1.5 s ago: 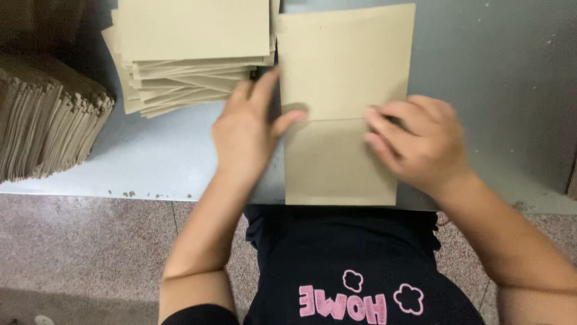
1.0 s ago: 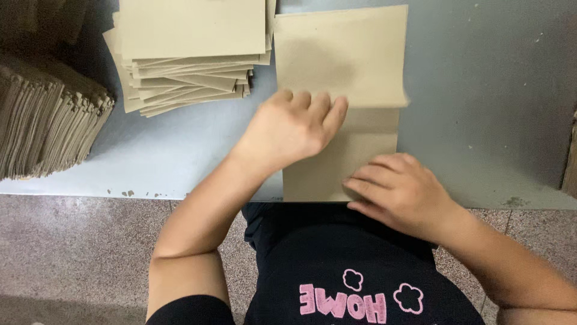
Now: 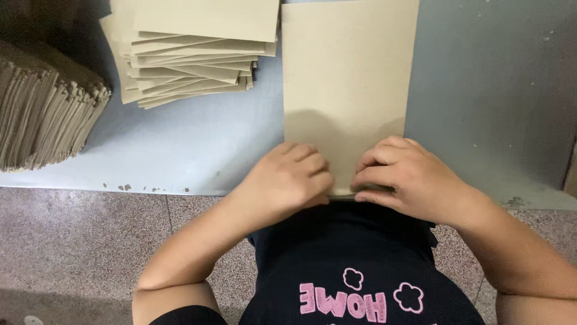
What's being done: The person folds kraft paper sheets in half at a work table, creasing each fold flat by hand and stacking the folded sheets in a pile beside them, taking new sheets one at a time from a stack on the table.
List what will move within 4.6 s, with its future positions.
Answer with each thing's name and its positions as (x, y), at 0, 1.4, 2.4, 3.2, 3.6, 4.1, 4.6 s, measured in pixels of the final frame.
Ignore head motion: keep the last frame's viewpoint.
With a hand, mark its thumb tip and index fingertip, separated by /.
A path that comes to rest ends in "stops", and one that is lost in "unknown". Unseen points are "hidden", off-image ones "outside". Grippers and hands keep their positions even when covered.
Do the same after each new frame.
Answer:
left hand: (320, 206)/(323, 183) (313, 204)/(311, 161) (308, 205)/(310, 173) (306, 185)/(309, 172) (307, 206)/(306, 174) (303, 202)/(306, 173) (286, 139)/(307, 122)
right hand: (359, 202)/(357, 186) (361, 205)/(353, 181) (359, 210)/(351, 180) (361, 191)/(355, 178) (354, 213)/(354, 186) (356, 200)/(354, 185) (383, 162)/(374, 147)

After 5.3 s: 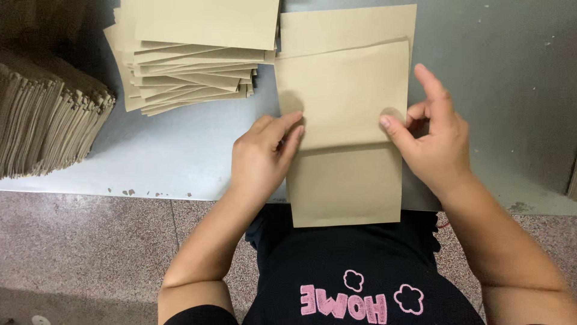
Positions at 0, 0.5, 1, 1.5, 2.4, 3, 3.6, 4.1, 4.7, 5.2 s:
kraft paper sheet: (343, 97) (344, 96) (347, 93) outside hidden hidden hidden hidden hidden hidden
pile of folded kraft sheets: (194, 50) (194, 50) (194, 50) (194, 50) (166, 29) (209, 176) (211, 174) (175, 179) (171, 150) (181, 177)
left hand: (301, 128)/(298, 113) (318, 139)/(295, 109) (295, 140)/(288, 116) (200, 123)/(184, 108) (176, 47)/(125, 39) (252, 196)/(118, 187) (265, 194)/(149, 187) (261, 192)/(127, 219) (236, 171)/(204, 180) (217, 179)/(147, 175)
right hand: (383, 120)/(421, 69) (331, 170)/(324, 147) (375, 147)/(375, 130) (387, 15)/(382, 18) (233, 75)/(213, 33) (278, 166)/(247, 91) (279, 126)/(285, 57) (267, 145)/(262, 72) (237, 111)/(231, 51) (243, 175)/(237, 76)

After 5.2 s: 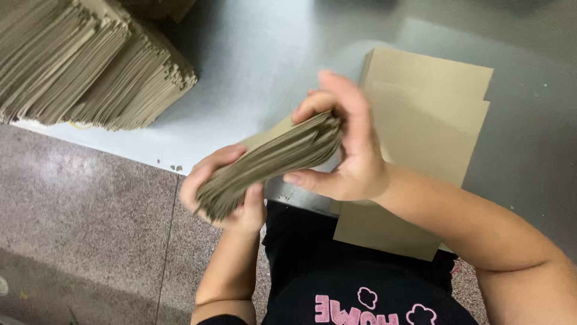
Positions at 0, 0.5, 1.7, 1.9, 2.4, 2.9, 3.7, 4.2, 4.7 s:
pile of folded kraft sheets: (269, 161) (269, 153) (279, 143) (293, 151) (300, 147) (321, 117) (306, 154) (322, 147) (305, 134)
left hand: (263, 176)/(198, 156) (281, 179)/(233, 139) (282, 184)/(209, 142) (302, 193)/(213, 149) (320, 177)/(248, 136) (311, 150)/(269, 116) (291, 155)/(263, 129) (289, 160)/(283, 147) (273, 170)/(258, 143)
right hand: (296, 177)/(332, 87) (303, 160)/(304, 113) (302, 157)/(317, 92) (319, 170)/(334, 107) (266, 212)/(253, 124) (287, 190)/(259, 106) (323, 167)/(316, 103) (254, 249)/(225, 158) (216, 216)/(211, 153)

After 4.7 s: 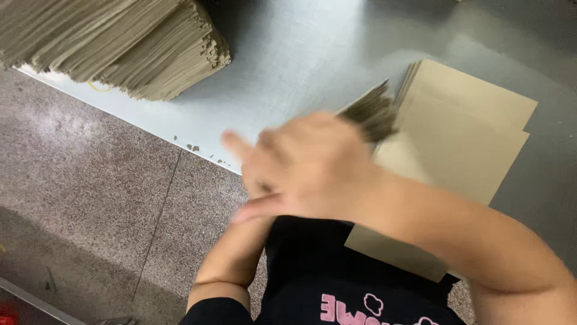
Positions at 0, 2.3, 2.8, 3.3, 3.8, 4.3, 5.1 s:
kraft paper sheet: (433, 185) (421, 186) (427, 166) (431, 159) (436, 160) (436, 163) (426, 162)
right hand: (235, 206)/(243, 141) (420, 198)/(452, 162) (405, 178)/(450, 139) (381, 248)/(388, 227) (388, 250)/(391, 227) (393, 249)/(392, 236) (447, 208)/(448, 198)

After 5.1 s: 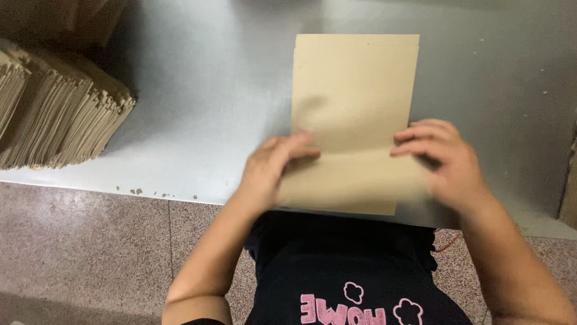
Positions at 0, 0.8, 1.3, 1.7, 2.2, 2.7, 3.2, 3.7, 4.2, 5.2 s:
kraft paper sheet: (353, 126) (354, 97) (355, 97) (279, 82) (229, 118) (228, 118) (228, 118) (228, 118) (228, 118) hidden
kraft paper sheet: hidden (343, 177) (343, 177) (343, 177) (354, 120) (356, 112) (353, 86) (352, 84) (231, 118) (231, 118)
kraft paper sheet: hidden hidden hidden hidden hidden (344, 171) (344, 171) (344, 171) (344, 171) (352, 123)
left hand: (314, 171)/(309, 132) (323, 131)/(301, 105) (315, 149)/(306, 99) (293, 167)/(292, 125) (244, 158)/(235, 150) (313, 134)/(305, 129) (307, 102)/(294, 74) (321, 123)/(298, 86) (298, 118)/(275, 82) (273, 186)/(273, 164)
right hand: (402, 160)/(398, 150) (364, 149)/(360, 134) (400, 176)/(405, 160) (357, 223)/(349, 197) (362, 209)/(358, 200) (403, 167)/(408, 121) (395, 112)/(433, 62) (336, 156)/(333, 137) (366, 190)/(366, 171) (351, 216)/(344, 195)

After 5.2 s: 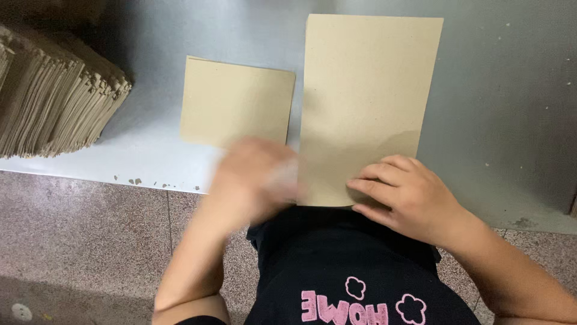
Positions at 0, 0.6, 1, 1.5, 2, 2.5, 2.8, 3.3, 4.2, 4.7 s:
kraft paper sheet: (365, 113) (365, 116) (367, 72) (368, 73) (369, 72) (367, 70) (371, 69) (314, 67) (234, 100) (234, 100)
kraft paper sheet: hidden hidden (356, 163) (356, 163) (356, 163) (356, 163) (356, 163) (368, 114) (373, 89) (367, 71)
left hand: (277, 177)/(278, 154) (295, 162)/(310, 148) (318, 90)/(294, 41) (325, 97)/(316, 67) (318, 120)/(303, 68) (346, 124)/(357, 102) (340, 125)/(360, 98) (309, 115)/(322, 99) (322, 103)/(304, 99) (324, 81)/(312, 62)
right hand: (357, 208)/(351, 186) (402, 197)/(378, 170) (410, 105)/(444, 62) (338, 148)/(337, 126) (370, 146)/(372, 126) (364, 210)/(364, 188) (364, 210)/(361, 185) (364, 203)/(359, 186) (416, 160)/(416, 93) (403, 98)/(431, 54)

